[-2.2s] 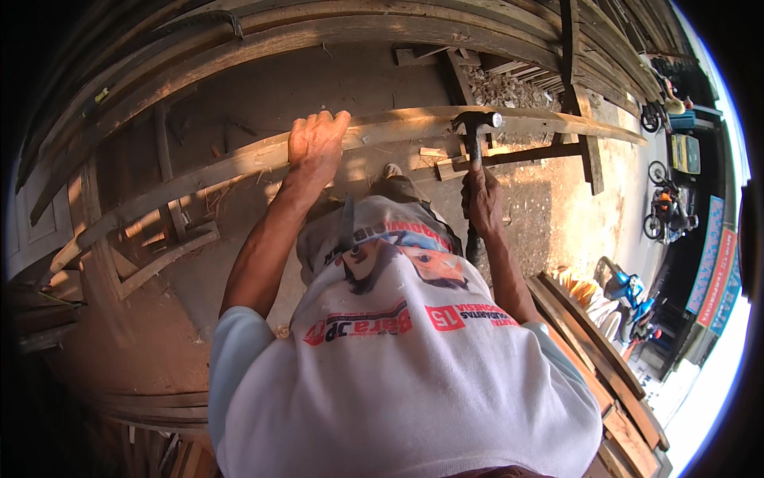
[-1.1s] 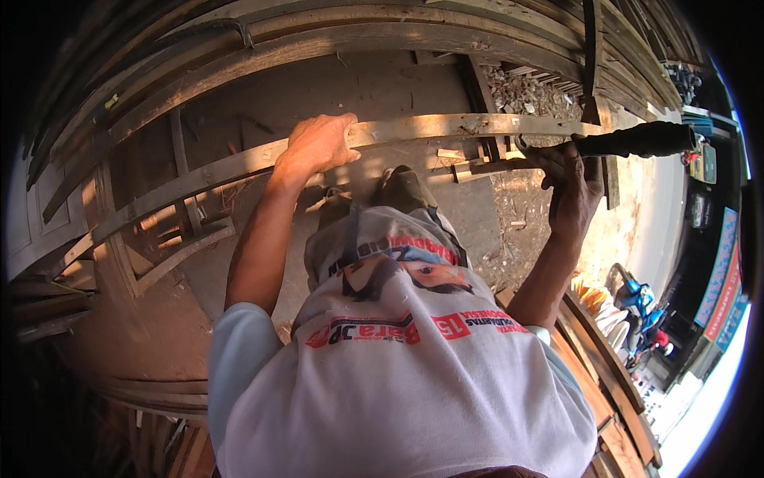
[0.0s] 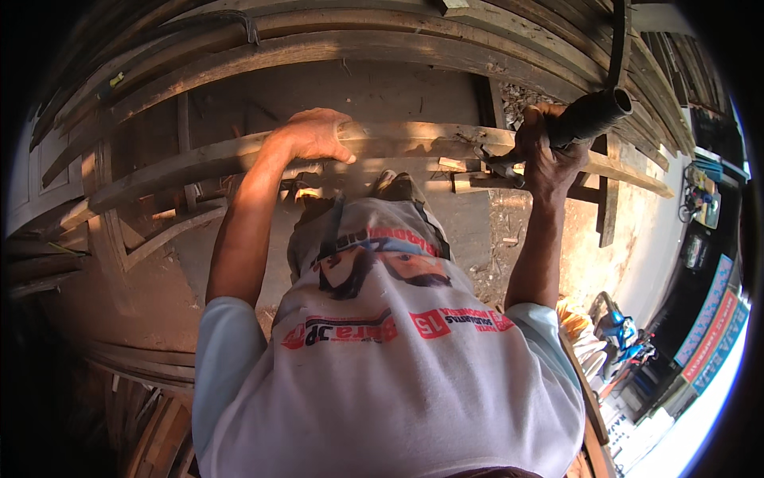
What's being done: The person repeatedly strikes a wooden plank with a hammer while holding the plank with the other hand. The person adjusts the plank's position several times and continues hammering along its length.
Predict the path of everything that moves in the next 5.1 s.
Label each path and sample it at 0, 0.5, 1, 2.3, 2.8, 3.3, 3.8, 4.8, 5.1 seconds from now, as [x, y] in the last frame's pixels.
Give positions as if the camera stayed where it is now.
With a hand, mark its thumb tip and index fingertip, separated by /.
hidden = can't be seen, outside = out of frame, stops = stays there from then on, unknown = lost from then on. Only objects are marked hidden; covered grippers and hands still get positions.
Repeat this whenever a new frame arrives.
claw hammer with black wrapped handle: [556, 134] [446, 87] [458, 58] [420, 72] [420, 55] [380, 88] [469, 64] [533, 151] [525, 179]
long narrow wooden plank: [376, 139] [339, 146] [361, 141] [334, 135] [344, 138] [325, 140] [358, 142] [368, 151] [368, 151]
left hand: [349, 161]/[353, 132] [356, 155]/[358, 120] [354, 160]/[356, 131] [364, 155]/[353, 142] [359, 156]/[354, 126] [361, 161]/[354, 135] [357, 159]/[344, 137] [356, 171]/[342, 142] [353, 171]/[341, 141]
right hand: [530, 110]/[527, 111] [419, 102]/[432, 85] [422, 59]/[443, 55] [393, 93]/[404, 80] [393, 69]/[403, 59] [366, 103]/[379, 88] [423, 55]/[441, 55] [587, 113]/[574, 119] [592, 164]/[576, 166]

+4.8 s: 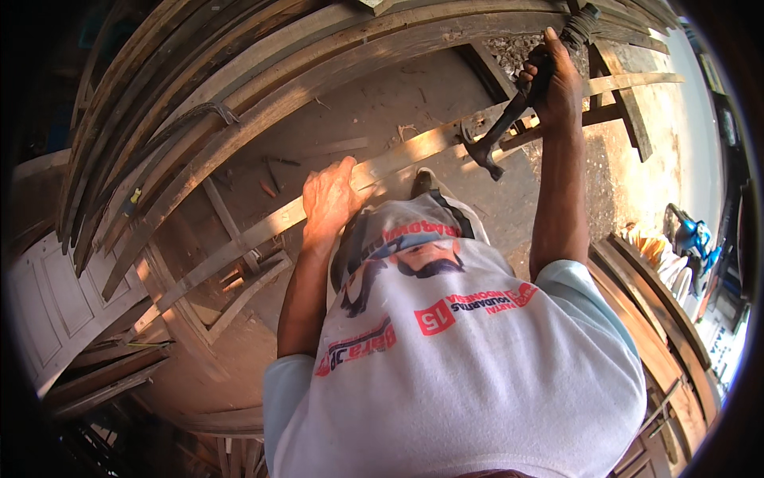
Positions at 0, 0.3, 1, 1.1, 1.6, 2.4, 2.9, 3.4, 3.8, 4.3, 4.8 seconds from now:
claw hammer with black wrapped handle: [523, 100] [533, 129] [446, 40] [446, 50] [417, 130] [562, 119] [605, 118] [616, 116] [622, 126] [611, 140] [578, 138]
long narrow wooden plank: [380, 167] [380, 167] [390, 156] [390, 151] [365, 168] [412, 144] [479, 118] [478, 123] [481, 118] [471, 129] [371, 176]
left hand: [376, 189]/[353, 170] [375, 190]/[351, 169] [369, 188]/[345, 166] [369, 186]/[344, 164] [369, 188]/[347, 167] [367, 191]/[338, 175] [445, 148]/[453, 116] [438, 167]/[447, 149] [447, 160]/[447, 138] [460, 177]/[459, 153] [308, 239]/[251, 207]
right hand: [551, 36]/[544, 49] [588, 83]/[575, 93] [415, 38]/[431, 39] [408, 58]/[420, 49] [381, 133]/[406, 119] [602, 54]/[600, 76] [646, 81]/[634, 90] [645, 79]/[629, 84] [644, 108]/[628, 108] [654, 145]/[633, 134] [649, 132]/[629, 123]

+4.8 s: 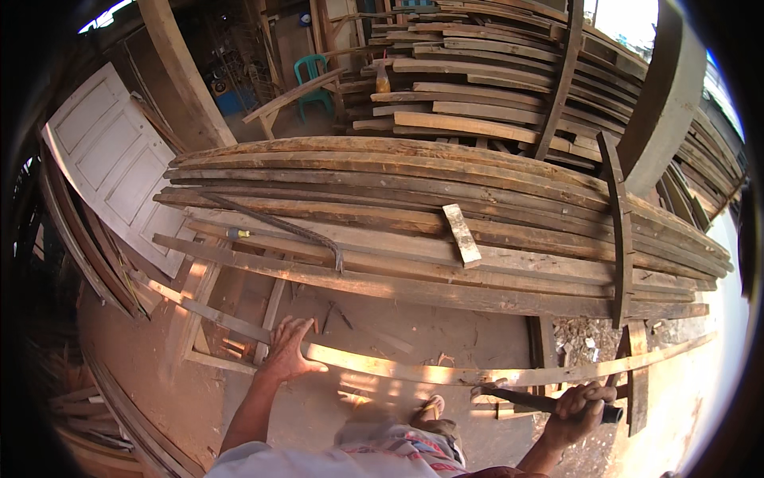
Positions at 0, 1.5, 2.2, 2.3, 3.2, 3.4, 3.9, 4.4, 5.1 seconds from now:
claw hammer with black wrapped handle: [540, 403] [451, 388] [347, 363] [338, 373] [351, 449] [377, 438] [373, 411] [374, 412] [370, 405]
long narrow wooden plank: [394, 369] [354, 364] [317, 353] [304, 350] [311, 359] [311, 359] [329, 352] stops
left hand: [324, 373]/[309, 323] [355, 383]/[359, 351] [296, 358]/[294, 328] [305, 363]/[297, 327] [346, 433]/[345, 402] [331, 379]/[322, 336] [335, 365]/[329, 343] stops
right hand: [602, 403]/[592, 397] [521, 394]/[503, 387] [365, 363]/[377, 351] [348, 395]/[357, 377] [351, 467]/[368, 463] [362, 455]/[374, 461] [356, 425]/[375, 440] [359, 423]/[370, 437] [337, 427]/[354, 436]

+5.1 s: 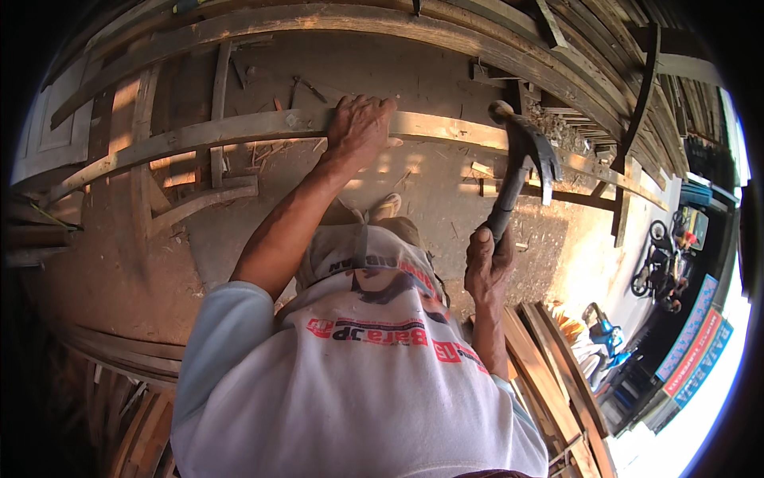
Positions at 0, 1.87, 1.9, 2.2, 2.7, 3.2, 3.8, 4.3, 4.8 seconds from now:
claw hammer with black wrapped handle: [511, 191] [465, 202] [471, 199] [532, 245] [557, 214] [587, 181] [551, 121] [553, 134] [545, 125]
right hand: [482, 230]/[479, 235] [451, 218]/[449, 232] [448, 219]/[446, 233] [491, 235]/[479, 235] [553, 233]/[562, 209] [617, 190]/[610, 171] [527, 83]/[548, 88] [641, 89]/[632, 102] [569, 75]/[566, 85]

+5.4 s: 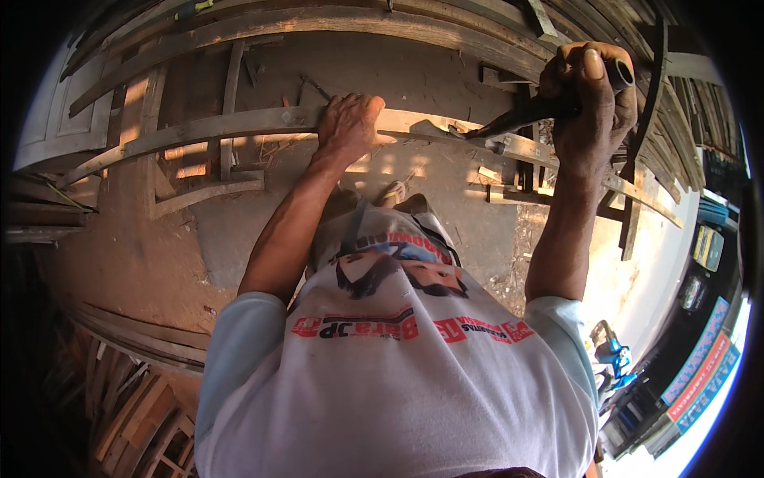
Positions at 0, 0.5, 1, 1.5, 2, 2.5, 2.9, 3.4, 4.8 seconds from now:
claw hammer with black wrapped handle: [537, 110] [538, 147] [522, 155] [528, 141] [547, 127] [457, 85] [369, 103] [558, 138] [584, 183]
long narrow wooden plank: [394, 121] [394, 127] [394, 125] [395, 122] [401, 119] [384, 126] [419, 127] [400, 134] [415, 139]
left hand: [387, 135]/[375, 111] [382, 141]/[379, 117] [380, 139]/[374, 116] [391, 139]/[379, 110] [397, 141]/[387, 109] [385, 132]/[375, 106] [374, 145]/[361, 122] [379, 150]/[364, 121] [384, 155]/[367, 128]
right hand: [585, 46]/[574, 48] [626, 112]/[618, 116] [604, 145]/[596, 143] [604, 116]/[590, 117] [615, 88]/[605, 115] [422, 75]/[422, 65] [456, 68]/[441, 46] [619, 76]/[615, 102] [669, 210]/[658, 217]

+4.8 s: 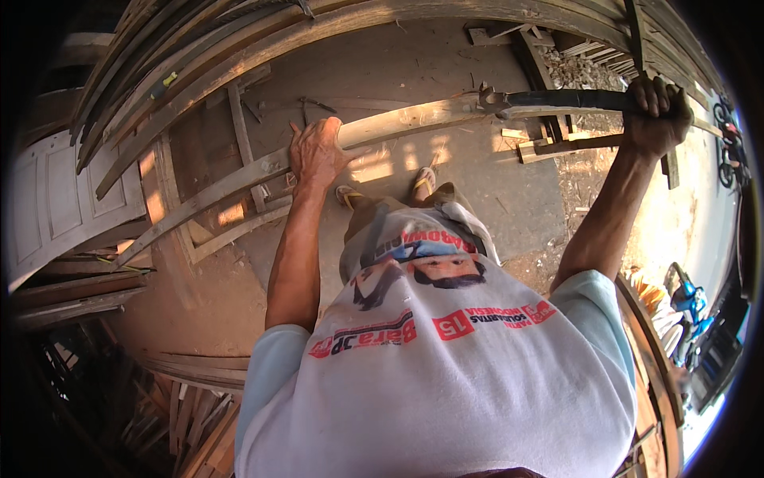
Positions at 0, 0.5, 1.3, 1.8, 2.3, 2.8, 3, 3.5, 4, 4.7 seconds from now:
claw hammer with black wrapped handle: [573, 100] [538, 153] [184, 219] [184, 192] [252, 100] [197, 195] [221, 169] [207, 177] [162, 192] [363, 274]
long narrow wooden plank: [382, 124] [343, 140] [293, 157] [285, 160] [289, 158] [291, 162] [293, 163] [304, 165] [284, 177] [291, 170]
left hand: [364, 150]/[338, 132] [430, 165]/[428, 152] [283, 184]/[275, 155] [279, 172]/[281, 155] [281, 177]/[275, 151] [283, 184]/[273, 158] [278, 182]/[278, 161] [294, 177]/[284, 157] [294, 181]/[272, 148] [343, 254]/[346, 247]
right hand: [682, 96]/[674, 109] [665, 156]/[647, 159] [174, 208]/[179, 205] [130, 153]/[146, 145] [169, 46]/[182, 53] [146, 143]/[162, 151] [170, 104]/[187, 116] [167, 121]/[183, 124] [158, 210]/[163, 183] [375, 312]/[390, 277]

